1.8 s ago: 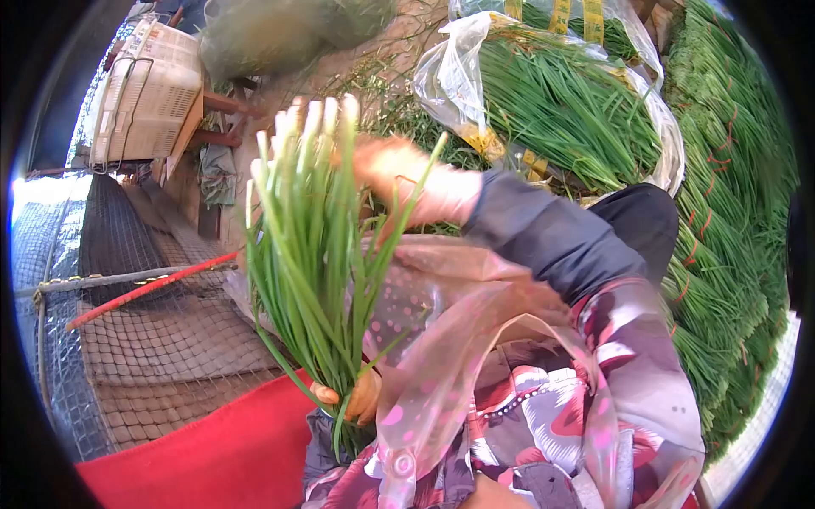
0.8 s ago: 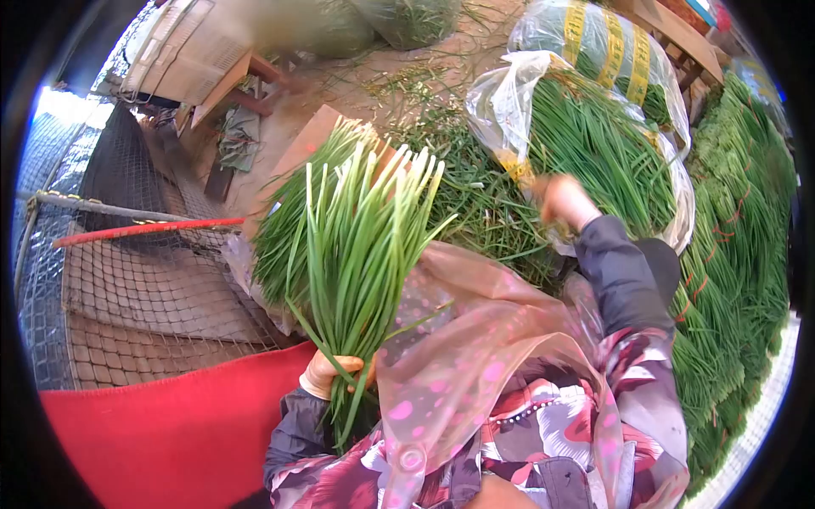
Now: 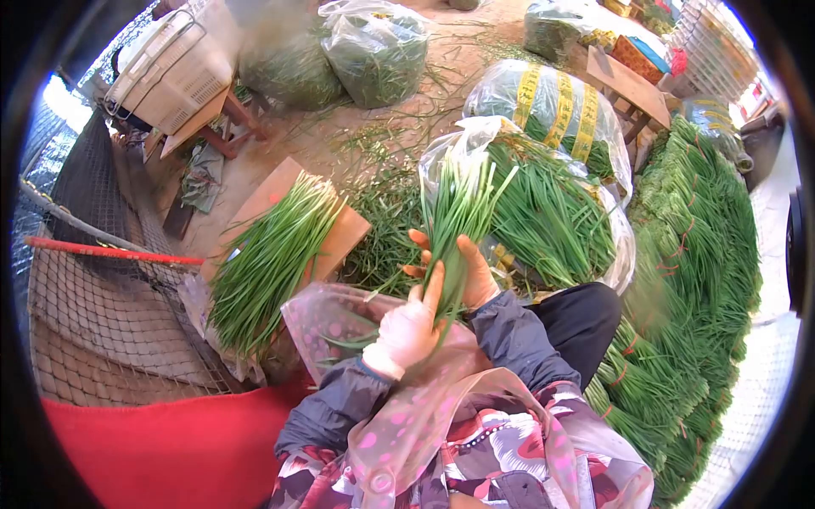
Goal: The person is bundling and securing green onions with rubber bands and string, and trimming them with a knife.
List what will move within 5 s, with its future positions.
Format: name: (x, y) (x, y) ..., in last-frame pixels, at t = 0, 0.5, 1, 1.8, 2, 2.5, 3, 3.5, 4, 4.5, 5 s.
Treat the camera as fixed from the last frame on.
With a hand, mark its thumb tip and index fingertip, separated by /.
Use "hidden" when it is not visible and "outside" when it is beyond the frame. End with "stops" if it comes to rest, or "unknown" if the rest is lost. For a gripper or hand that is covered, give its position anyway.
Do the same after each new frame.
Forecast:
small handful of green onions: (456, 235) (438, 286) (436, 309) (456, 328) (447, 323) (354, 236) (443, 258) (310, 147) hidden hidden hidden
large bundle of green onions: (271, 258) (271, 258) (271, 258) (271, 258) (271, 258) (271, 258) (271, 258) (271, 258) (258, 253) (270, 238) (270, 238)
left hand: (445, 334)/(438, 273) (390, 266)/(406, 217) (394, 280)/(420, 230) (412, 254)/(420, 239) (394, 239)/(392, 231) (294, 193)/(285, 180) (491, 378)/(496, 364) (308, 290)/(301, 267) (293, 247)/(260, 215) (282, 250)/(260, 218) (306, 256)/(275, 206)
right hand: (470, 236)/(427, 225) (460, 310)/(428, 325) (444, 296)/(428, 306) (378, 200)/(364, 189) (415, 275)/(404, 215) (513, 277)/(501, 282) (502, 264)/(419, 279) (316, 202)/(309, 186) (291, 234)/(265, 204) (325, 217)/(317, 214) (314, 246)/(312, 244)

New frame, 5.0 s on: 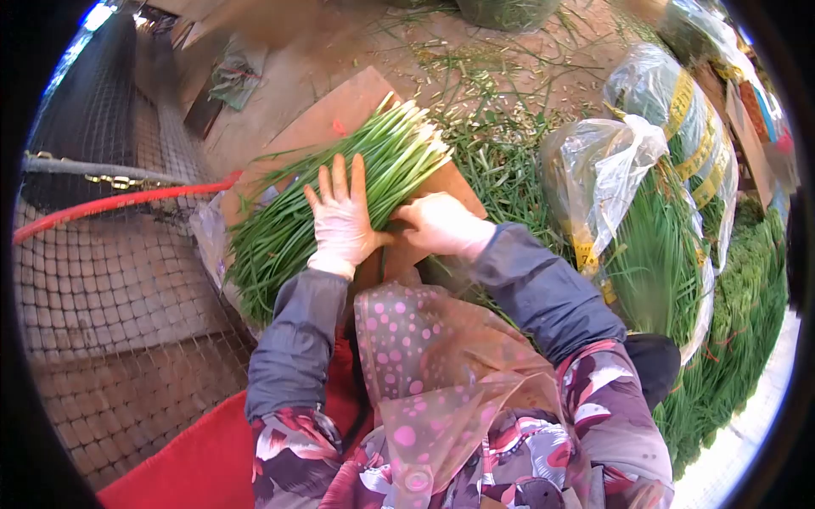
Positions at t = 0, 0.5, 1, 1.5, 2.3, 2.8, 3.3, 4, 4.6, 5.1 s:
large bundle of green onions: (337, 204) (337, 201) (333, 189) (341, 195) (335, 198) (335, 249) (333, 253) (336, 262) (334, 265) (335, 244)
red tying string: (339, 127) (377, 267) (375, 239) (411, 205) (359, 209) (396, 252) (397, 247) (381, 220) (383, 220) (373, 231)
left hand: (389, 238)/(355, 156) (362, 214)/(349, 148) (349, 211)/(342, 138) (360, 219)/(345, 147) (353, 127)/(357, 115) (374, 211)/(378, 205) (355, 199)/(349, 198) (355, 202)/(357, 199) (349, 209)/(357, 206) (336, 214)/(340, 213)
right hand: (406, 230)/(401, 222) (392, 268)/(387, 262) (378, 242)/(372, 236) (420, 215)/(414, 211) (358, 204)/(353, 202) (387, 254)/(381, 248) (383, 253)/(384, 246) (342, 223)/(347, 232) (348, 227)/(352, 235) (348, 239)/(344, 206)

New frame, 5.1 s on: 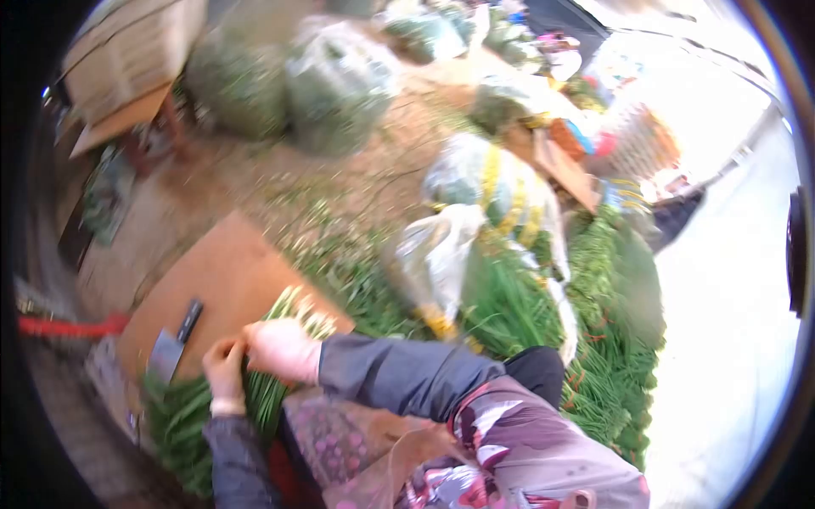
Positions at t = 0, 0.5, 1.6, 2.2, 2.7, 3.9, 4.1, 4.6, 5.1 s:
large bundle of green onions: (236, 388) (243, 393) (224, 387) (247, 394) (232, 392) (267, 374) (260, 372) (264, 377) (256, 372)
cleaver with black handle: (172, 349) (172, 349) (172, 349) (172, 349) (172, 349) (380, 265) (335, 311) (328, 323) (293, 312)
red tying string: (260, 374) (268, 379) (244, 358) (259, 360) (261, 362) (321, 381) (318, 397) stops
left hand: (230, 360)/(233, 359) (304, 407)/(304, 408) (253, 395)/(215, 348) (300, 391)/(231, 347) (281, 375)/(233, 338) (323, 352)/(274, 284) (313, 347)/(273, 298) (310, 341)/(279, 308) (308, 345)/(274, 305)
right hand: (254, 377)/(241, 350) (288, 378)/(248, 337) (231, 348)/(227, 345) (223, 333)/(219, 336) (302, 306)/(282, 280) (408, 320)/(397, 292) (397, 354)/(384, 329) (381, 345)/(377, 335) (338, 330)/(336, 328)

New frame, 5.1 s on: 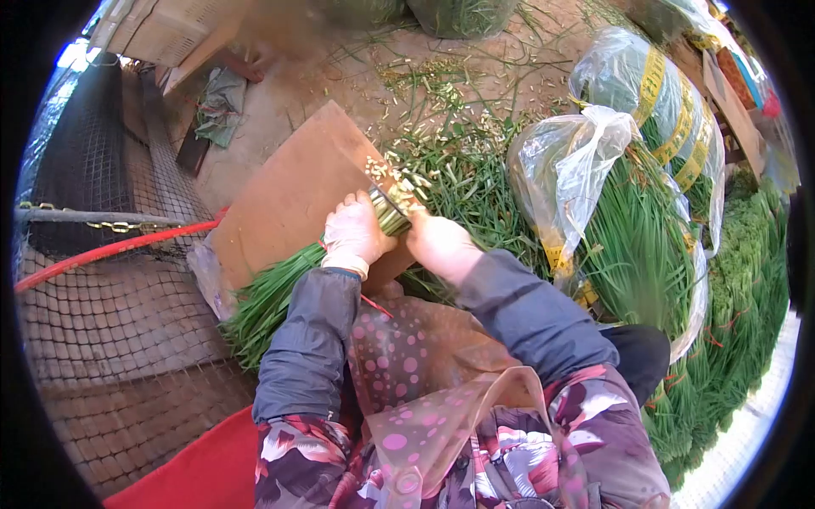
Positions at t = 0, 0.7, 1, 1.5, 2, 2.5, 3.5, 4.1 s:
large bundle of green onions: (318, 265) (304, 291) (293, 292) (306, 291) (297, 307) (256, 330) (256, 330) (326, 295)
cleaver with black handle: (388, 201) (257, 238) stops
red tying string: (374, 305) (326, 260) (316, 262) (324, 260) (326, 264) (337, 257) (337, 257) (322, 305)
left hand: (388, 242)/(357, 195) (320, 330)/(269, 301) (310, 319)/(272, 299) (320, 328)/(271, 303) (308, 370)/(265, 353) (252, 358)/(233, 344) (230, 326)/(208, 311) (334, 320)/(302, 269)
right hand: (422, 232)/(425, 228) (269, 202)/(271, 189) (339, 240)/(357, 218) (411, 265)/(423, 248) (402, 203)/(416, 194) (258, 263)/(258, 256) (438, 268)/(433, 253) (509, 358)/(516, 314)

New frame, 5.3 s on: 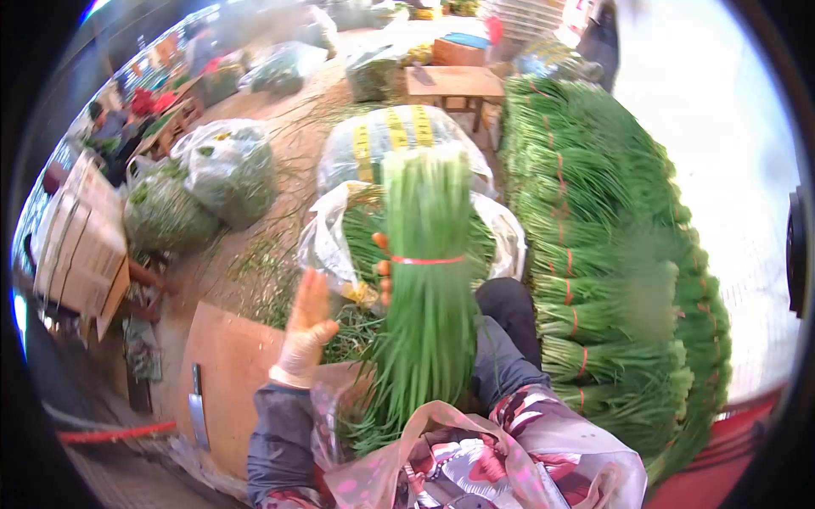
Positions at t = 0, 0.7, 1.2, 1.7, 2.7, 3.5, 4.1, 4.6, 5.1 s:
large bundle of green onions: (427, 299) (607, 247) (624, 246) (550, 289) (686, 406) stops
red tying string: (428, 261) (682, 192) (692, 219) (691, 339) (671, 419) stops
left hand: (335, 339)/(323, 294) (566, 359)/(567, 278) (610, 330)/(604, 247) (591, 311)/(628, 293) (485, 313)/(525, 278) (284, 364)/(277, 356) (286, 369)/(284, 368) (281, 373)/(279, 373) (305, 381)/(302, 380)
right hand: (417, 244)/(360, 253) (653, 330)/(657, 299) (657, 361)/(685, 307) (625, 317)/(594, 313) (668, 443)/(668, 436) (651, 449)/(638, 454) (621, 456)/(615, 463) (656, 434)/(656, 430) (652, 446)/(648, 446)

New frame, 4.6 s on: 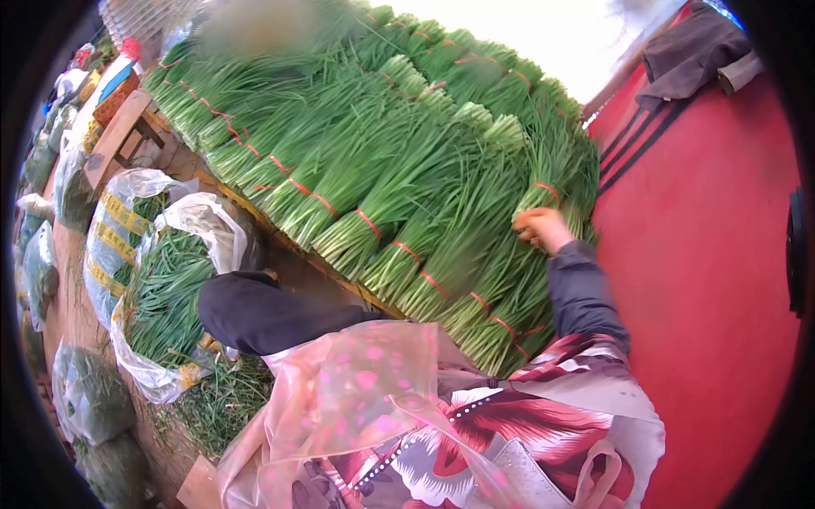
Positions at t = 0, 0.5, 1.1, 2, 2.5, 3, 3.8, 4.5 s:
left hand: (212, 473)/(215, 473) (222, 464)/(225, 463) (260, 417)/(263, 415) (267, 420)/(271, 420) (269, 424)/(274, 424) (269, 426)/(275, 426) (269, 453)/(278, 454) (360, 491)/(357, 489)
right hand: (535, 219)/(531, 214) (551, 223)/(548, 225) (443, 234)/(432, 229) (546, 234)/(543, 237) (490, 192)/(485, 179) (564, 216)/(563, 231) (436, 213)/(438, 209) (187, 393)/(182, 391)

